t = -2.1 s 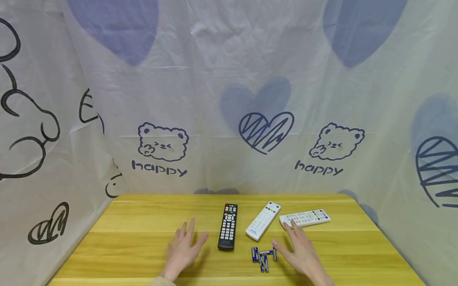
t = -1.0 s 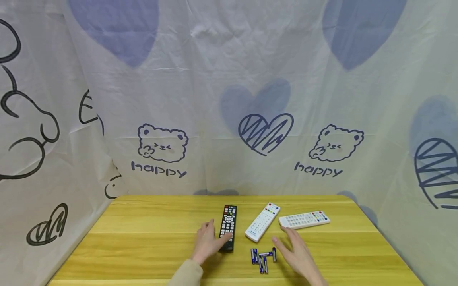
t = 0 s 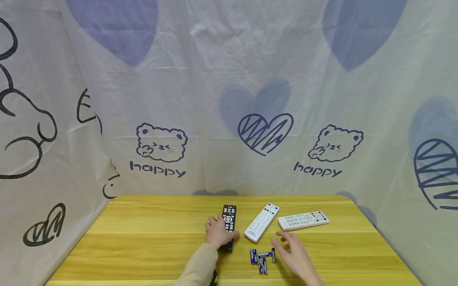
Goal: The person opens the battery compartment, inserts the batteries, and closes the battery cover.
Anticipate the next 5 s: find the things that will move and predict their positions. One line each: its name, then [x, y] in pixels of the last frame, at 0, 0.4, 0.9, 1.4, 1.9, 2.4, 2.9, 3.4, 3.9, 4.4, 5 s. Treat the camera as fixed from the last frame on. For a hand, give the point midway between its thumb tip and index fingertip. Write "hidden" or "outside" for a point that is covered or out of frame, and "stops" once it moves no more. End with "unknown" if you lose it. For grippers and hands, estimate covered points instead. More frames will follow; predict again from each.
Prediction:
black remote control: [228, 227] [228, 228] [227, 227] [225, 226] [223, 226] [219, 225] [220, 226] [220, 231] [217, 234] [215, 237] [218, 239]
left hand: [228, 219] [229, 222] [226, 222] [223, 220] [219, 219] [217, 217] [218, 215] [217, 223] [212, 220] [211, 222] [211, 225]
right hand: [270, 231] [270, 232] [270, 232] [269, 232] [269, 233] [269, 233] [268, 233] [266, 234] [261, 236] stops

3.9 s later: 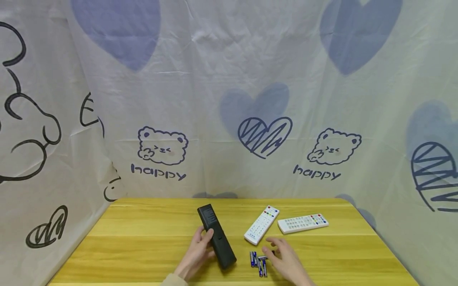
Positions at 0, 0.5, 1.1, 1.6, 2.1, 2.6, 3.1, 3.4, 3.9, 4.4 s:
black remote control: [217, 236] [215, 239] [218, 241] [224, 245] [229, 248] [231, 250] stops
black battery cover: [225, 253] [223, 257] [227, 259] [232, 263] [235, 265] [237, 264] [239, 263] stops
left hand: [212, 222] [211, 224] [211, 227] [216, 230] [222, 234] [225, 235] stops
right hand: [261, 238] [260, 238] [260, 238] [252, 243] [235, 250] [230, 252] stops

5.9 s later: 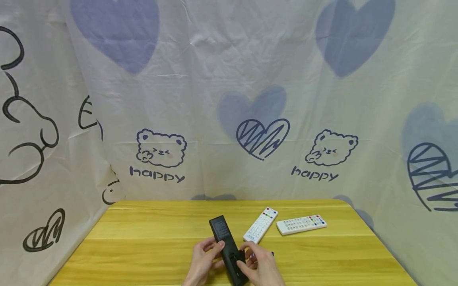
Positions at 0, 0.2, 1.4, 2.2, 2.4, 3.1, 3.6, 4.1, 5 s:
black battery cover: [241, 257] [247, 254] [276, 247] [290, 251] [291, 251] [293, 252] stops
right hand: [236, 250] [240, 248] [269, 240] [283, 244] [284, 244] [286, 244] [283, 240] [265, 246] [265, 250]

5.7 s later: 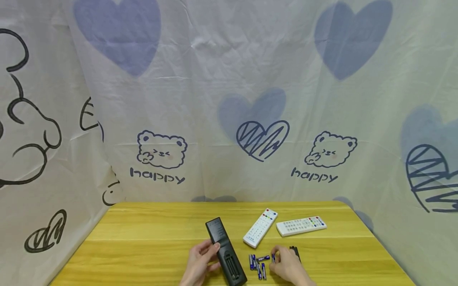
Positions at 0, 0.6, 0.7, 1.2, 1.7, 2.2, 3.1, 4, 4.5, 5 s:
blue and silver battery: [273, 259] [268, 252] [266, 253] [253, 254] [246, 255] [238, 259] [234, 263] hidden hidden hidden
right hand: [268, 255] [265, 248] [262, 248] [250, 250] [242, 251] [234, 255] [229, 260] stops

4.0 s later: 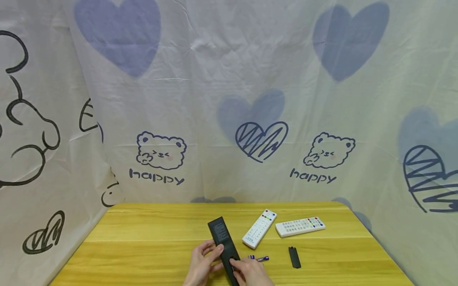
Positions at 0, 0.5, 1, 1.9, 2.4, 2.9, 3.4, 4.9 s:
right hand: [229, 261] [229, 262] [226, 262] [227, 258] [232, 256] [245, 248] [257, 247] [263, 254]

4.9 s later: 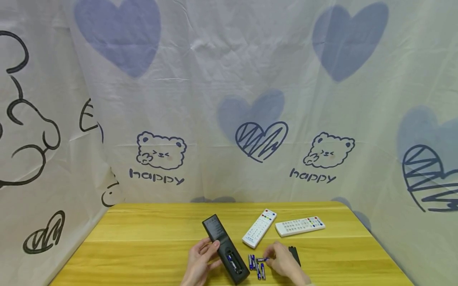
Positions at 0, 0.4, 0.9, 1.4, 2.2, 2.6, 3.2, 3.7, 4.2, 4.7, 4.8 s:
black remote control: [225, 249] [226, 249] [226, 248] [224, 247] [224, 239] stops
blue and silver battery: [233, 264] [233, 264] [234, 264] [232, 260] [233, 251] stops
blue and silver battery: [263, 260] [263, 257] [258, 249] [256, 244] [246, 242] [244, 244] [239, 247] stops
right hand: [263, 254] [264, 254] [256, 244] [251, 238] [243, 235] [240, 240] [240, 243] [239, 246] stops

